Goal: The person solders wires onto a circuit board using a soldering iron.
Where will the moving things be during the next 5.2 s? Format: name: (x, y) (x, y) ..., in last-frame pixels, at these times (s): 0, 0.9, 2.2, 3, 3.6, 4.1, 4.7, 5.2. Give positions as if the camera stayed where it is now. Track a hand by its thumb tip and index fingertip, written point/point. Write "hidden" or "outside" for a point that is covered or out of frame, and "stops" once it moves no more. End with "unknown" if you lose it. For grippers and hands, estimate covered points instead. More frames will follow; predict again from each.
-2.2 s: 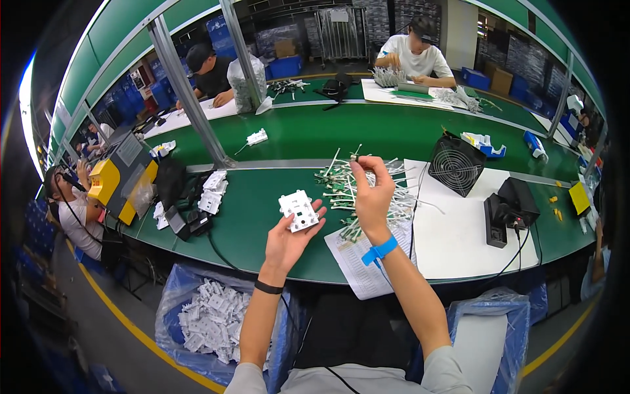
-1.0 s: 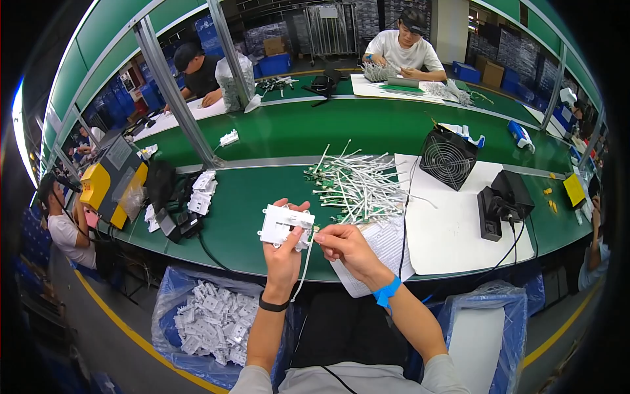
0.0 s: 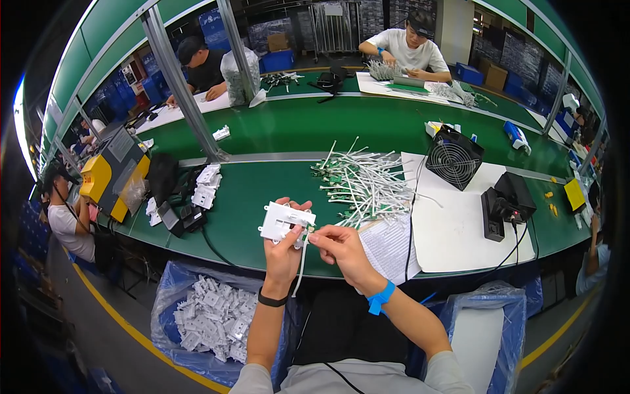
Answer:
white plastic housing: (285, 224) (320, 238) (422, 231) (430, 230) (433, 229) (435, 228) (428, 223) (429, 223)
small green circuit board with white wire: (308, 233) (340, 232) (429, 224) (433, 223) stops
black soldering iron: (510, 213) (510, 213) (510, 213) (511, 212) (519, 220) (505, 216) (480, 218) (478, 218)
left hand: (300, 227)/(287, 198) (316, 251)/(309, 216) (430, 224)/(424, 214) (433, 225)/(430, 215) (433, 224)/(430, 214) (433, 242)/(439, 226) (419, 237)/(431, 226) unknown
right hand: (311, 236)/(310, 243) (343, 236)/(338, 236) (486, 221)/(488, 221) (504, 205)/(504, 205) (509, 208)/(510, 209) (495, 207)/(502, 209) (469, 213)/(475, 217) (467, 214)/(473, 217)

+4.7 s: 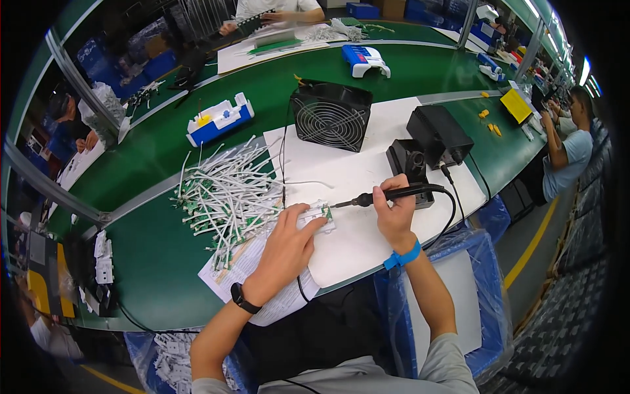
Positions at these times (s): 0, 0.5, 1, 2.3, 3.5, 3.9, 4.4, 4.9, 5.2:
white plastic housing: (317, 217) (318, 217) (318, 217) (318, 217) (317, 218) (319, 213) (329, 211) (334, 208) (335, 210)
small green circuit board with white wire: (327, 212) (327, 212) (327, 212) (328, 215) (326, 215) (328, 207) (332, 197) stops
black soldering iron: (386, 195) (383, 196) (383, 195) (391, 197) (390, 195) (397, 193) (406, 178) (397, 184) (384, 193)
right hand: (371, 187)/(381, 189) (368, 189)/(378, 190) (372, 187)/(381, 189) (379, 187)/(386, 191) (377, 189)/(384, 192) (387, 182)/(394, 186) (395, 173)/(404, 171) (387, 177)/(392, 175) (377, 184)/(384, 188)

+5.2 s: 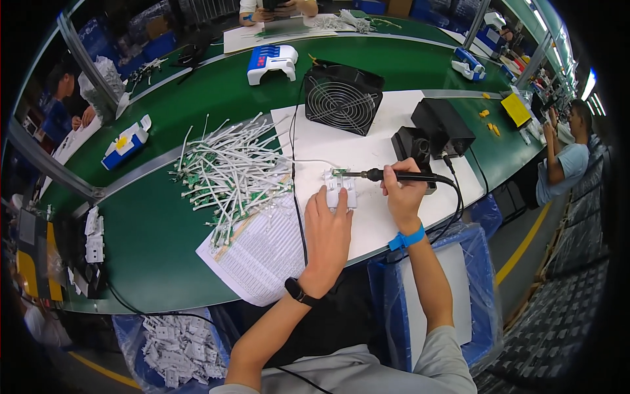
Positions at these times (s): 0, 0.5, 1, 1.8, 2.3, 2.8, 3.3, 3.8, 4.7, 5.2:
black soldering iron: (392, 175) (388, 175) (384, 180) (401, 178) (400, 174) (401, 164) (406, 171) (403, 170) (469, 166) (436, 146)
right hand: (384, 166)/(391, 171) (377, 168)/(383, 171) (373, 172)/(381, 175) (392, 166)/(399, 175) (393, 163)/(398, 171) (392, 155)/(396, 162) (403, 160)/(407, 168) (397, 159)/(402, 167) (462, 153)/(461, 159) (422, 136)/(427, 141)

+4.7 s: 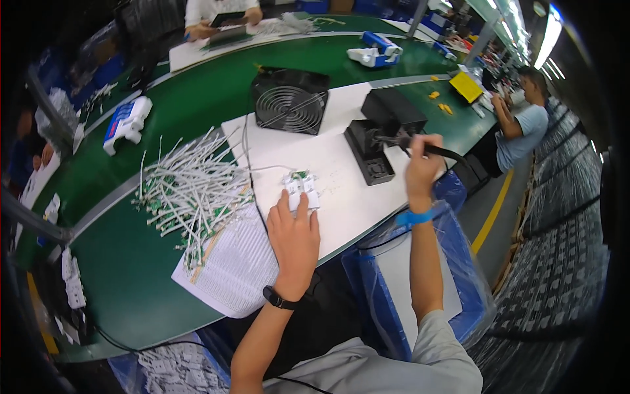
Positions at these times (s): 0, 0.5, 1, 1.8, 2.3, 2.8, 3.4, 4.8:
white plastic housing: (301, 191) (363, 198) (418, 215) (443, 213) (442, 212) (438, 214) (422, 219) (91, 211)
small green circuit board with white wire: (298, 175) (299, 177) (296, 177) (283, 174) (287, 176) (289, 177) (293, 177) (117, 194)
black soldering iron: (421, 146) (392, 133) (383, 132) (390, 141) stops
left hand: (310, 215)/(301, 196) (313, 213)/(298, 198) (310, 214)/(294, 200) (297, 210)/(284, 199) (300, 211)/(286, 200) (303, 212)/(288, 200) (306, 212)/(291, 200) (119, 195)/(105, 187)
right hand: (412, 134)/(412, 140) (370, 125)/(376, 129) (359, 128)/(371, 122) (435, 177)/(428, 184) (400, 132)/(398, 137) (404, 135)/(403, 140) (350, 234)/(362, 245) (350, 184)/(358, 200)

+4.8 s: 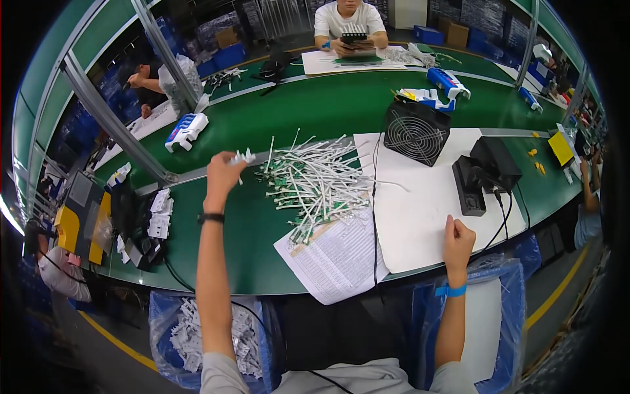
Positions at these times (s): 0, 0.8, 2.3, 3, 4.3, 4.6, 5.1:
white plastic housing: (241, 158) (174, 171) (174, 171) (174, 171) hidden hidden hidden
small green circuit board with white wire: (240, 160) (200, 159) hidden hidden hidden hidden hidden
white plastic housing: hidden (160, 221) (300, 218) (294, 238) (321, 268) (314, 243) (371, 213)
small green circuit board with white wire: hidden hidden (342, 196) (337, 230) (334, 260) (333, 239) (377, 207)
left hand: (244, 160)/(231, 150) (172, 222)/(149, 213) (303, 214)/(304, 203) (273, 208)/(296, 224) (329, 267)/(332, 251) (331, 244)/(327, 237) (374, 209)/(368, 208)
right hand: (449, 217)/(452, 234) (413, 232)/(415, 240) (338, 195)/(336, 191) (339, 232)/(337, 231) (339, 264)/(343, 262) (354, 245)/(351, 238) (379, 243)/(379, 230)

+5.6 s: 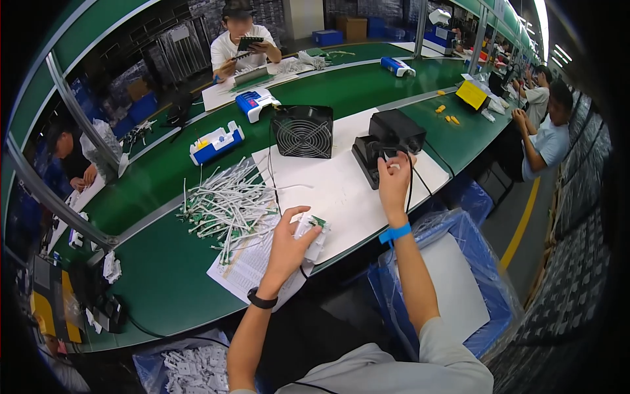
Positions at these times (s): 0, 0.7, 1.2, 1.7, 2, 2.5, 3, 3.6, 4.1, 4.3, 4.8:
black soldering iron: (396, 154) (407, 146) (381, 161) (366, 186) (361, 189) (357, 191) (358, 190) (361, 194) (361, 197) (357, 197) (387, 180)
white plastic housing: (311, 232) (324, 225) (320, 220) (309, 222) (309, 222) (309, 222) (309, 222) (310, 222) (311, 221) (305, 224) (322, 210)
small green circuit board with white wire: (317, 223) (331, 220) (322, 213) (315, 217) (315, 217) (316, 218) (316, 218) (316, 219) (317, 219) (312, 220) (325, 204)
left hand: (318, 227)/(309, 211) (328, 225)/(318, 211) (323, 234)/(321, 214) (308, 239)/(314, 223) (307, 240)/(314, 224) (304, 241)/(313, 223) (303, 242)/(312, 223) (305, 240)/(312, 219) (307, 240)/(311, 218) (301, 245)/(303, 222) (328, 227)/(322, 209)
right hand: (380, 158)/(392, 155) (395, 140)/(402, 143) (370, 157)/(374, 156) (360, 181)/(364, 182) (352, 187)/(357, 187) (349, 191)/(354, 190) (352, 187)/(356, 188) (351, 194)/(357, 194) (351, 199)/(357, 198) (350, 196)/(357, 195) (388, 175)/(387, 175)

